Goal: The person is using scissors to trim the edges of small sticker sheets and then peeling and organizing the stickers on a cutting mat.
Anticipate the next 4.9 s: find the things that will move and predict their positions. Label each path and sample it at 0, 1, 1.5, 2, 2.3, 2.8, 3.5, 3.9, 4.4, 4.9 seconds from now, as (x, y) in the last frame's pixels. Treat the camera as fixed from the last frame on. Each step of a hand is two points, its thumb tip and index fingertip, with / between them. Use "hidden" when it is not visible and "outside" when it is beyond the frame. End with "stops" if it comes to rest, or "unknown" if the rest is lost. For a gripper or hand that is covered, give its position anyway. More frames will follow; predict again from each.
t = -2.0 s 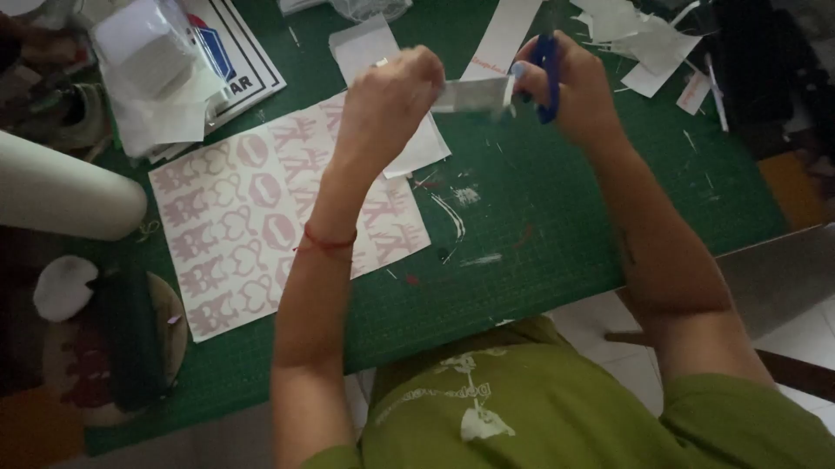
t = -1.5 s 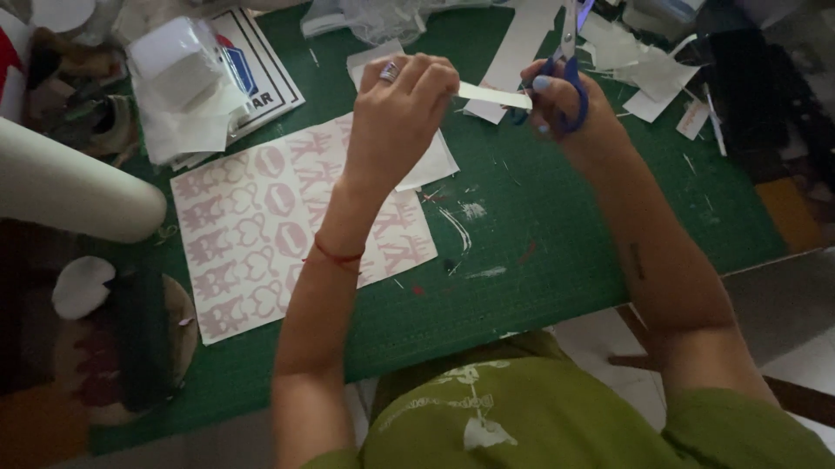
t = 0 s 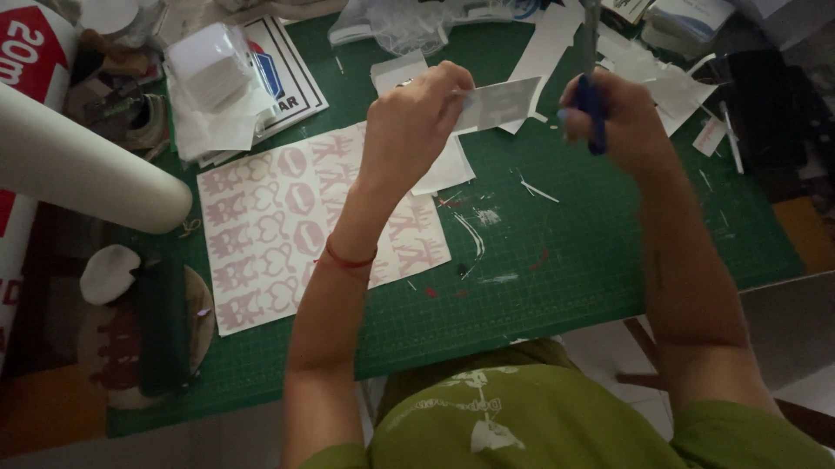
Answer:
blue-handled scissors: (588, 78) (587, 84) (589, 84) (562, 98) (508, 138) (514, 133) (520, 129) (522, 131) (521, 127) (533, 118)
white sticker sheet with grey apple logo: (498, 104) (518, 99) (454, 80) (409, 35) (432, 49) (442, 54) (453, 61) (454, 61) (451, 57) (462, 64)
left hand: (458, 93)/(464, 90) (451, 83)/(521, 82) (455, 86)/(448, 61) (404, 52)/(390, 24) (440, 66)/(422, 38) (456, 81)/(432, 49) (465, 86)/(443, 54) (468, 85)/(450, 56) (463, 85)/(449, 58) (469, 85)/(468, 64)
right hand: (565, 117)/(565, 104) (540, 123)/(552, 94) (547, 110)/(556, 90) (522, 124)/(522, 113) (485, 172)/(480, 155) (492, 167)/(487, 150) (500, 170)/(492, 148) (502, 168)/(494, 151) (492, 160)/(501, 155) (499, 150)/(507, 147)

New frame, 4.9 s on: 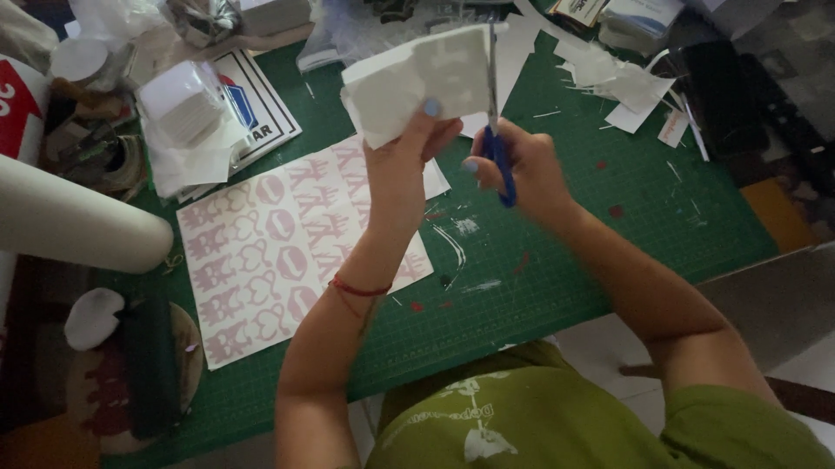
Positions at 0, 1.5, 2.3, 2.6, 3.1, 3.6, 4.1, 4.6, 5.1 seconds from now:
blue-handled scissors: (494, 128) (542, 92) (498, 137) (506, 132) (477, 147) (469, 156) (472, 152) (474, 148) (475, 145)
white sticker sheet with grey apple logo: (417, 83) (423, 89) (395, 74) (420, 77) (408, 60) (400, 60) stops
left hand: (426, 103)/(424, 82) (429, 102)/(424, 76) (391, 85)/(418, 51) (412, 93)/(437, 53) (391, 82)/(397, 91) (381, 84)/(390, 85) (392, 86)/(396, 88) (387, 84)/(394, 87) (384, 81)/(389, 89)
right hand: (464, 161)/(473, 157) (507, 113)/(514, 125) (521, 167)/(469, 174) (544, 153)/(484, 176) (474, 190)/(457, 175) (458, 201)/(453, 177) (457, 194)/(456, 174) (459, 193)/(466, 179) (456, 185)/(470, 178)

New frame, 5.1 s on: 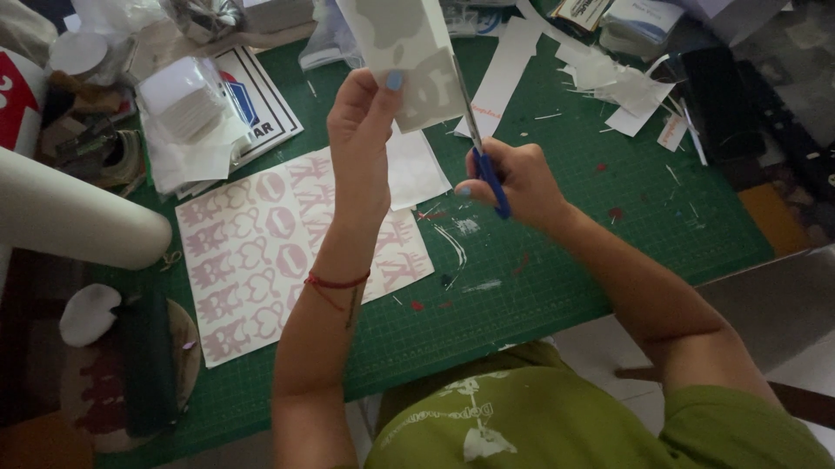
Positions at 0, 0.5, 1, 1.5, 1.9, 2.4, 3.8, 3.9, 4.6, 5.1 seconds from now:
blue-handled scissors: (479, 146) (487, 143) (493, 140) (494, 134) (473, 149) (456, 188) (451, 179) (450, 176) (457, 171) (457, 168)
white sticker sheet with grey apple logo: (407, 60) (431, 70) (437, 69) (436, 68) (405, 72) (383, 87) (431, 110) (429, 107) (432, 103) (432, 99)
left hand: (392, 80)/(396, 88) (419, 90)/(425, 95) (425, 94)/(428, 98) (423, 93)/(432, 92) (377, 79)/(385, 78) (347, 80)/(352, 93) (405, 98)/(402, 118) (402, 98)/(400, 117) (401, 101)/(397, 130) (399, 99)/(398, 124)
right hand: (459, 185)/(473, 179) (463, 181)/(471, 171) (467, 176)/(479, 172) (469, 168)/(483, 168) (459, 190)/(469, 178) (461, 229)/(458, 208) (441, 222)/(449, 204) (440, 222)/(448, 206) (443, 216)/(453, 199) (444, 207)/(455, 199)

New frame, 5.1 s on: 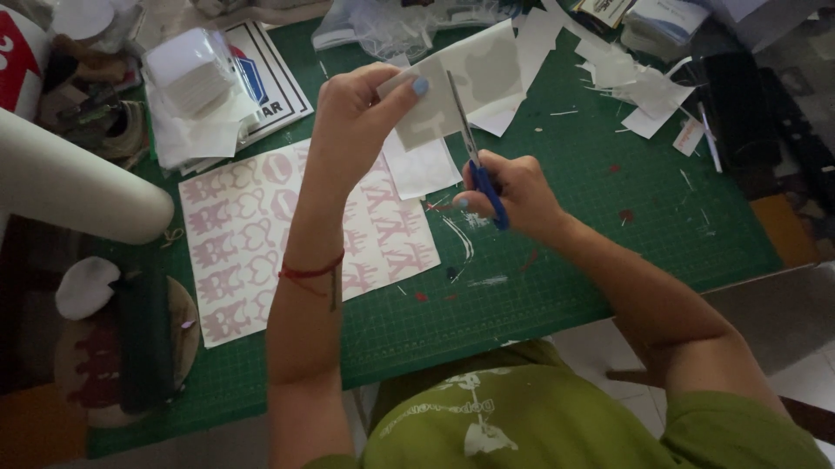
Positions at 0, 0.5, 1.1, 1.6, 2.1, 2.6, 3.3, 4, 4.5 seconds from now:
blue-handled scissors: (474, 159) (483, 155) (483, 145) (501, 130) (499, 135) (479, 160) (454, 196) (498, 131) (499, 132)
white sticker sheet with grey apple logo: (455, 85) (478, 106) (477, 98) (513, 55) (508, 61) (468, 91) (450, 84) (475, 61) (475, 62)
left hand: (423, 82)/(418, 109) (445, 101)/(441, 126) (445, 97)/(447, 119) (404, 80)/(410, 98) (144, 122)/(158, 140) (245, 76)/(243, 82) (424, 78)/(421, 89) (445, 68)/(449, 81) (446, 70)/(447, 84)
right hand: (457, 198)/(469, 191) (460, 189)/(467, 181) (463, 179)/(476, 177) (477, 159)/(487, 162) (474, 162)/(486, 161) (461, 189)/(478, 175) (455, 227)/(467, 199) (478, 168)/(472, 147) (477, 168)/(472, 149)

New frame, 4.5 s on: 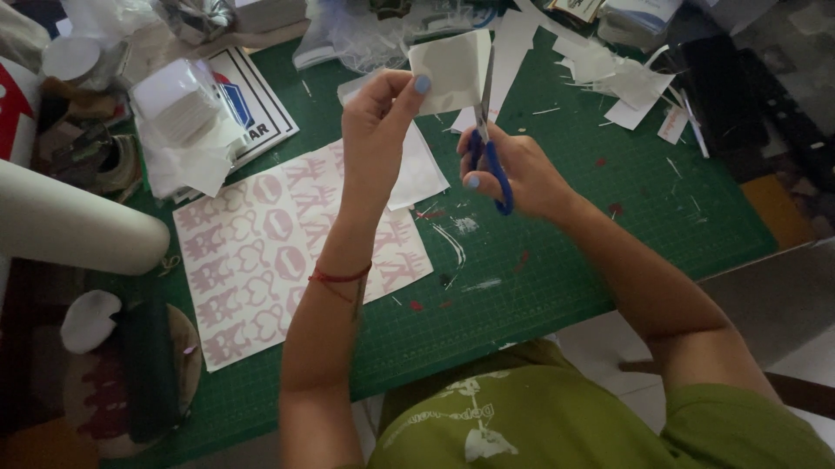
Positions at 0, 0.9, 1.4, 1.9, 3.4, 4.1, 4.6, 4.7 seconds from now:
blue-handled scissors: (483, 138) (485, 133) (486, 131) (486, 132) (490, 130) (495, 121) (536, 87) (538, 86)
white sticker sheet with grey apple logo: (451, 72) (441, 67) (442, 71) (440, 74) (453, 92) (457, 89) (449, 90) (456, 117)
left hand: (423, 82)/(427, 95) (415, 75)/(418, 95) (421, 79)/(424, 95) (418, 80)/(424, 94) (429, 88)/(438, 86) (434, 92)/(444, 88) (428, 92)/(433, 87) (431, 116)/(439, 113)
right hand: (463, 175)/(459, 156) (460, 168)/(473, 165) (460, 165)/(469, 159) (463, 167)/(470, 162) (462, 164)/(469, 156) (470, 147)/(480, 157) (504, 110)/(508, 116) (507, 108)/(503, 101)

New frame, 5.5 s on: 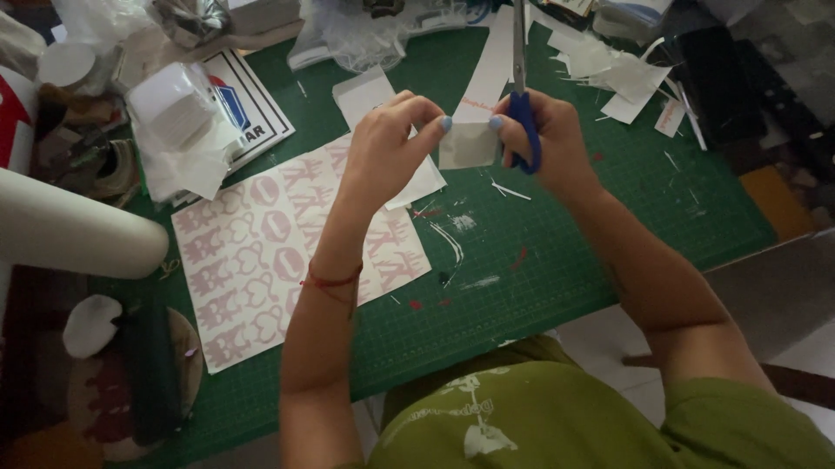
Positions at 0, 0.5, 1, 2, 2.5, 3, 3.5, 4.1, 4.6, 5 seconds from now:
blue-handled scissors: (521, 95) (530, 89) (520, 95) (481, 126) (481, 138) (483, 150) (524, 108) (493, 139) (499, 147) (527, 104)
white sticker sheet with grey apple logo: (468, 145) (465, 111) (463, 143) (176, 137) hidden hidden hidden hidden hidden hidden
thin sticker offcut strip: hidden hidden hidden hidden hidden (450, 137) (403, 108) (412, 92) (377, 76) (381, 78)
left hand: (447, 122)/(446, 125) (436, 114)/(437, 118) (444, 127)/(445, 135) (145, 135)/(158, 147) (211, 111)/(202, 108) (448, 115)/(463, 94) (402, 94)/(420, 79) (436, 108)/(431, 70) (400, 90)/(394, 61) (390, 92)/(392, 54)
right hand: (493, 124)/(494, 121) (500, 114)/(502, 119) (492, 121)/(491, 121) (464, 156)/(466, 153) (467, 170)/(469, 170) (490, 187)/(479, 194) (512, 151)/(489, 148) (513, 177)/(482, 194) (527, 183)/(495, 201) (480, 153)/(479, 130)

